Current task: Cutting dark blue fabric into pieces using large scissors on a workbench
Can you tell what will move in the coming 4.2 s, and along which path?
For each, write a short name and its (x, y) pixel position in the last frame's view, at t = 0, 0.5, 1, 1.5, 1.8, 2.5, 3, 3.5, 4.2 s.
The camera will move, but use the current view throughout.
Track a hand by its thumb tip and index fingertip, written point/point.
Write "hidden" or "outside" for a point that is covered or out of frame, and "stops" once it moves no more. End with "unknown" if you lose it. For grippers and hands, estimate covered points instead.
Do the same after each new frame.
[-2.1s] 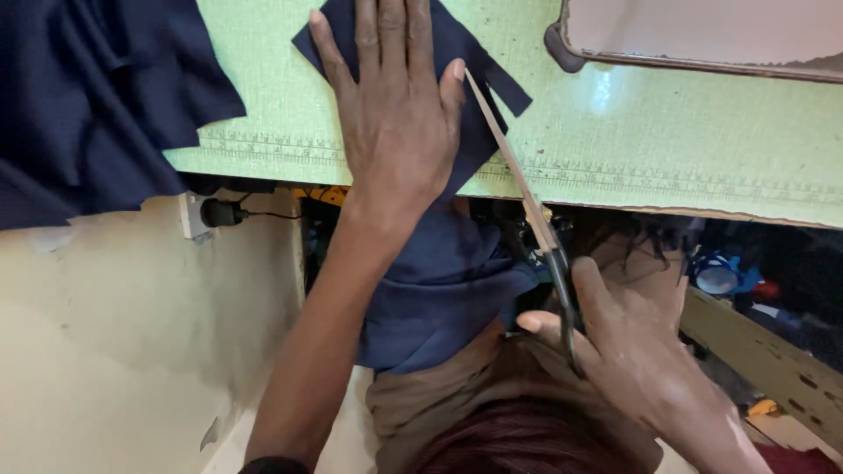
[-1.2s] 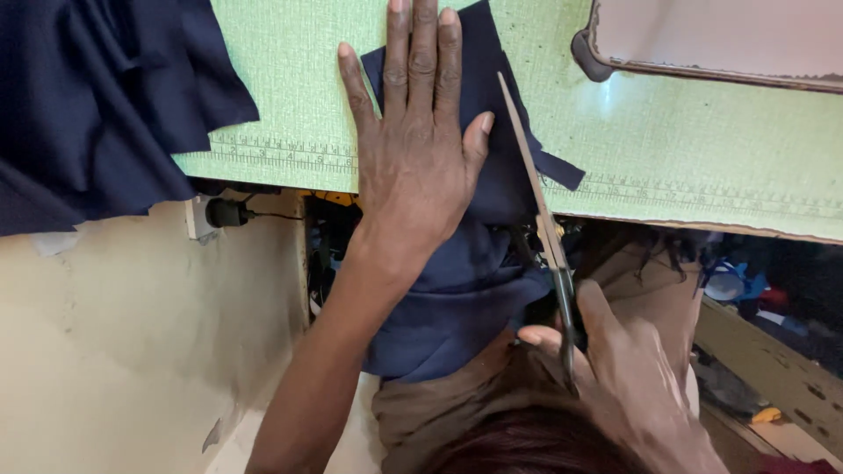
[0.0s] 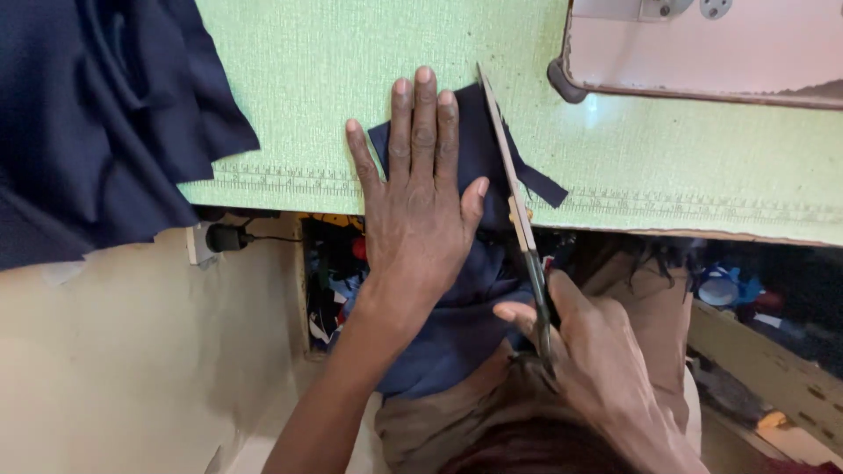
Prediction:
large black-handled scissors: (522, 224) (574, 278) (578, 197) outside outside stops
dark blue fabric piece: (458, 155) (480, 167) (478, 175) (451, 93) (417, 78) outside outside outside hidden
left hand: (490, 170)/(451, 93) (463, 95)/(471, 84) (478, 112)/(444, 49) outside (417, 191)/(418, 166) outside outside outside (424, 339)/(419, 331)
right hand: (512, 313)/(553, 318) (565, 367)/(591, 350) (579, 301)/(650, 273) (795, 199)/(817, 193) (634, 212)/(656, 191) outside outside (588, 173)/(586, 165) (512, 336)/(517, 313)

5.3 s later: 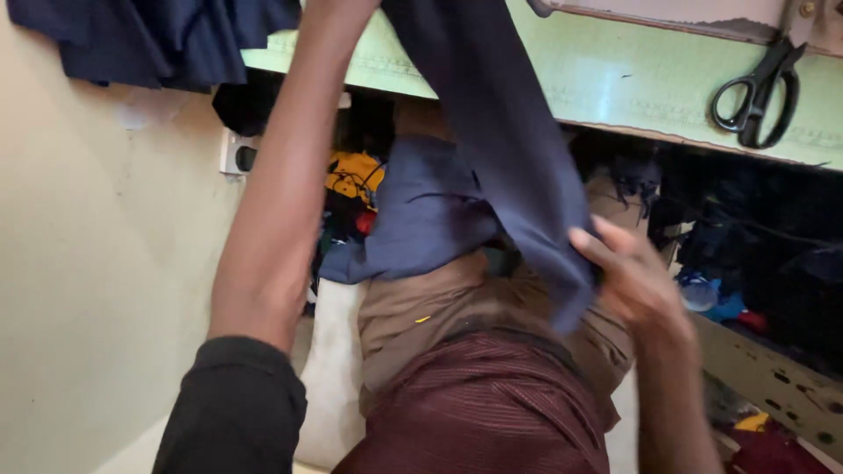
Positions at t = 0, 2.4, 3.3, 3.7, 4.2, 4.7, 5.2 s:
large black-handled scissors: (777, 59) (777, 59) (777, 59) (777, 59) (755, 87) (733, 115) (712, 142)
dark blue fabric piece: (507, 125) outside (456, 36) (456, 55) (468, 59) (519, 48) (531, 54)
left hand: (464, 2)/outside outside (392, 36)/(390, 21) (351, 56)/(387, 29) unknown
right hand: (571, 233)/(554, 222) (489, 87)/(508, 51) (563, 70)/(555, 69) (549, 79)/(566, 81) (571, 69)/(544, 72) (687, 78)/(665, 64) (697, 199)/(702, 199)

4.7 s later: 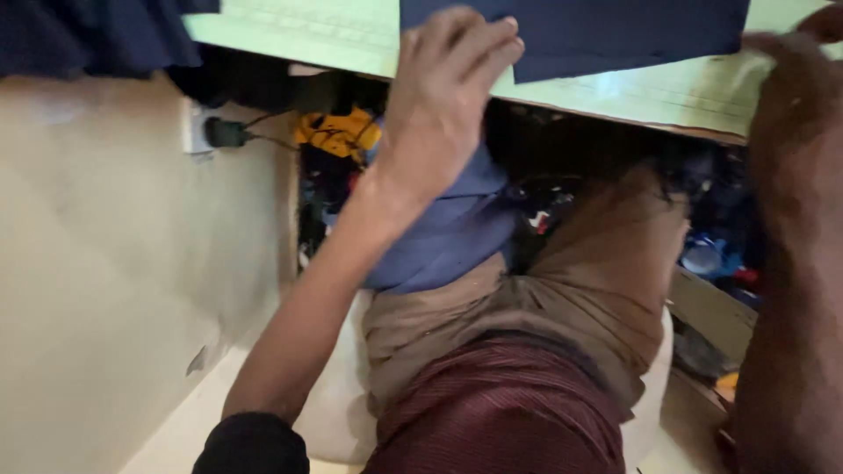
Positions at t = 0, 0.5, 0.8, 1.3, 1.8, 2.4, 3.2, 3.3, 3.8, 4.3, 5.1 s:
large black-handled scissors: (827, 129) (803, 151) (615, 259) (558, 217) (568, 236) (560, 220) (560, 203) (558, 198) (559, 185) (557, 140) (666, 186)
dark blue fabric piece: (586, 29) (602, 37) (603, 38) (593, 27) (592, 33) (589, 33) (595, 33) (594, 30) (600, 13) outside outside
left hand: (498, 64)/(514, 37) (502, 81)/(516, 57) (511, 68)/(513, 64) (500, 56)/(508, 60) (508, 61)/(508, 59) (506, 58)/(508, 58) (510, 64)/(511, 60) (508, 62)/(511, 59) (505, 57)/(511, 57) (496, 57)/(508, 57) unknown
right hand: (793, 62)/(767, 40) (767, 215)/(774, 215) (635, 353)/(592, 343) (549, 286)/(542, 293) (582, 308)/(553, 319) (552, 295)/(545, 296) (552, 280)/(539, 284) (544, 279)/(540, 279) (546, 253)/(543, 273) (542, 201)/(544, 248) (645, 269)/(611, 288)

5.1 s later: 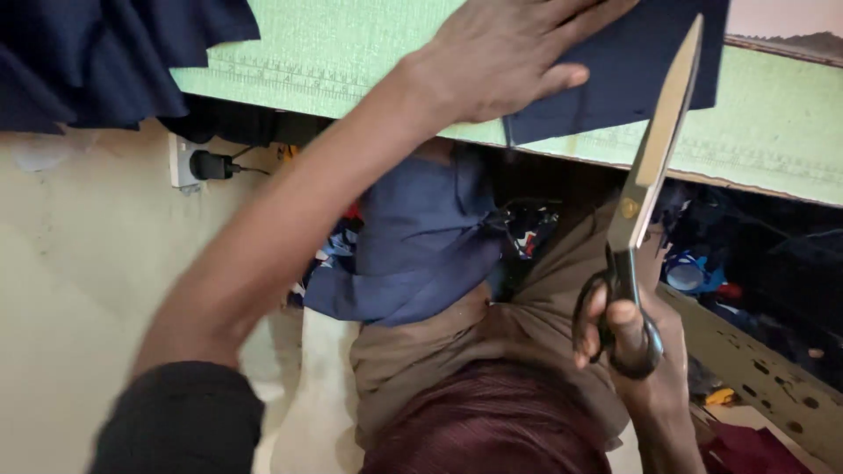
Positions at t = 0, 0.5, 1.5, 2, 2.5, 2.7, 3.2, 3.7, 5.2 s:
large black-handled scissors: (632, 217) (559, 250) (529, 222) (529, 223) (527, 206) (521, 178) (513, 184) (508, 168) (587, 188)
dark blue fabric piece: (447, 23) (383, 9) (470, 62) (469, 66) (475, 60) (472, 61) (461, 58) (455, 74) (486, 75)
right hand: (615, 302)/(587, 317) (575, 319)/(558, 353) (505, 305)/(523, 297) (499, 306)/(525, 304) (499, 286)/(531, 291) (488, 256)/(524, 268) (475, 269)/(525, 274) (470, 254)/(526, 258) (569, 274)/(615, 255)

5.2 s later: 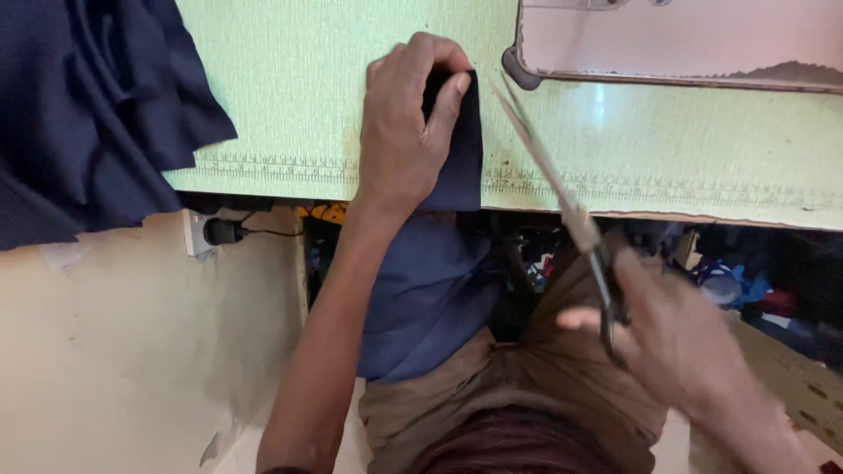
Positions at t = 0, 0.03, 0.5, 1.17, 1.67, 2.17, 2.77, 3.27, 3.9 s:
large black-handled scissors: (582, 229) (585, 214) (584, 189) (832, 156) stops
dark blue fabric piece: (454, 147) (455, 148) (453, 149) (419, 71) (457, 52) outside hidden hidden hidden
dark blue fabric piece: hidden hidden hidden hidden hidden hidden (439, 337) (452, 352) (415, 398)
left hand: (460, 75)/(462, 77) (463, 81)/(465, 80) (461, 79)/(401, 0) (420, 167)/(416, 149) (383, 92)/(372, 65) outside (419, 330)/(415, 316) (427, 360)/(419, 356) (342, 403)/(337, 391)
right hand: (571, 319)/(621, 296) (573, 309)/(627, 283) (580, 284)/(640, 277) (639, 212)/(671, 194) outside unknown

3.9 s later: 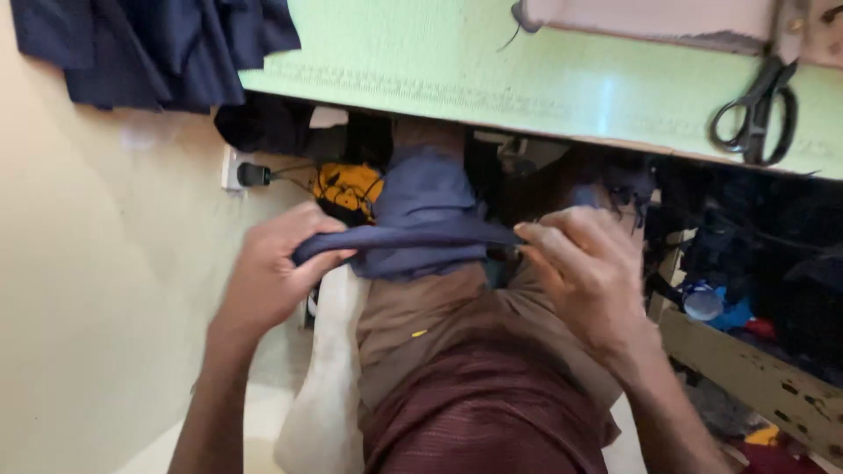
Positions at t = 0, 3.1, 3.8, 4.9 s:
dark blue fabric piece: (415, 238) (444, 19) (449, 40) (469, 40)
right hand: (518, 242)/(519, 231) (482, 99)/(498, 80) (486, 94)/(501, 95) (523, 143)/(530, 82)

